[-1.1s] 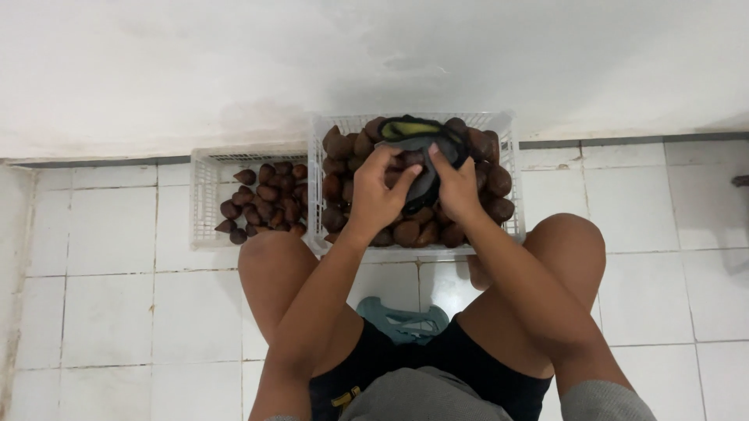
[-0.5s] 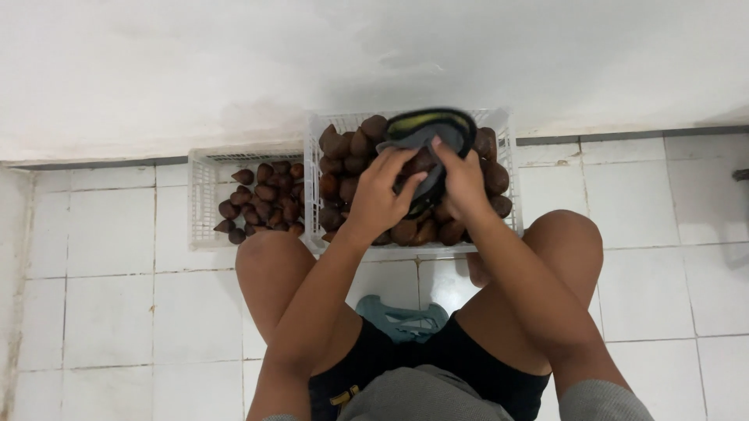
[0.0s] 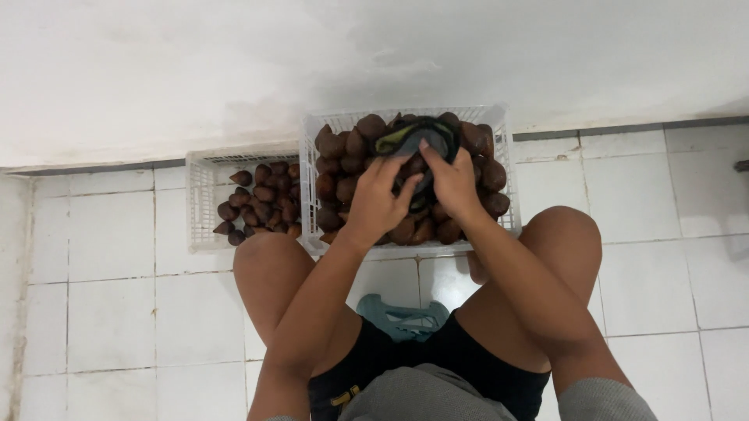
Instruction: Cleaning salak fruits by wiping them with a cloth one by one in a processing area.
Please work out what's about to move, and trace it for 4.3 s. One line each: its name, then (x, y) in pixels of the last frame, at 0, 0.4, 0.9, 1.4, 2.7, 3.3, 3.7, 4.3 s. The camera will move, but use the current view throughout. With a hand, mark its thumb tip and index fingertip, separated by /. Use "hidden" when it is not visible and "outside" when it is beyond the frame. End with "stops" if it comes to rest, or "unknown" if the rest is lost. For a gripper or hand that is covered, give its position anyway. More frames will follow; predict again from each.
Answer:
brown salak fruit: (412, 167) (403, 167) (408, 157) (411, 159) (396, 172) (402, 162) (407, 154) (408, 157)
gray and green cloth with black trim: (419, 143) (418, 149) (431, 135) (431, 134) (415, 141) (397, 165) (453, 126) (440, 129)
left hand: (418, 175)/(414, 153) (411, 170)/(393, 142) (412, 168)/(396, 159) (415, 169)/(408, 157) (417, 175)/(402, 153) (414, 170)/(394, 154) (409, 168)/(395, 135) (411, 174)/(393, 150)
right hand: (420, 138)/(415, 141) (423, 149)/(411, 132) (430, 137)/(438, 122) (436, 123)/(433, 127) (424, 149)/(410, 126) (402, 177)/(407, 134) (471, 120)/(470, 117) (448, 119)/(441, 124)

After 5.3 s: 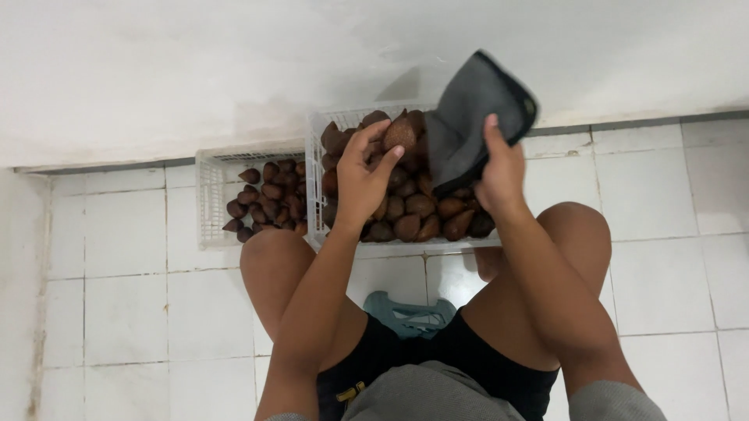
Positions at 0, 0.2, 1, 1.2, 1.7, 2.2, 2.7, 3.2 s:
brown salak fruit: (399, 138) (412, 145) (408, 149) (407, 150) (404, 152) (422, 165) (419, 160) hidden
gray and green cloth with black trim: (476, 118) (442, 140) (445, 144) (396, 161) (465, 116) (448, 124) (442, 131) (417, 152)
left hand: (398, 144)/(387, 119) (412, 152)/(408, 123) (408, 154)/(408, 132) (417, 163)/(420, 146) (407, 156)/(407, 131) (427, 173)/(417, 147) (428, 167)/(417, 145) (404, 153)/(399, 126)
right hand: (495, 115)/(492, 114) (456, 129)/(449, 125) (431, 174)/(453, 142) (420, 214)/(401, 132) (479, 134)/(492, 119) (457, 117)/(445, 120) (448, 141)/(450, 134) (414, 166)/(410, 152)

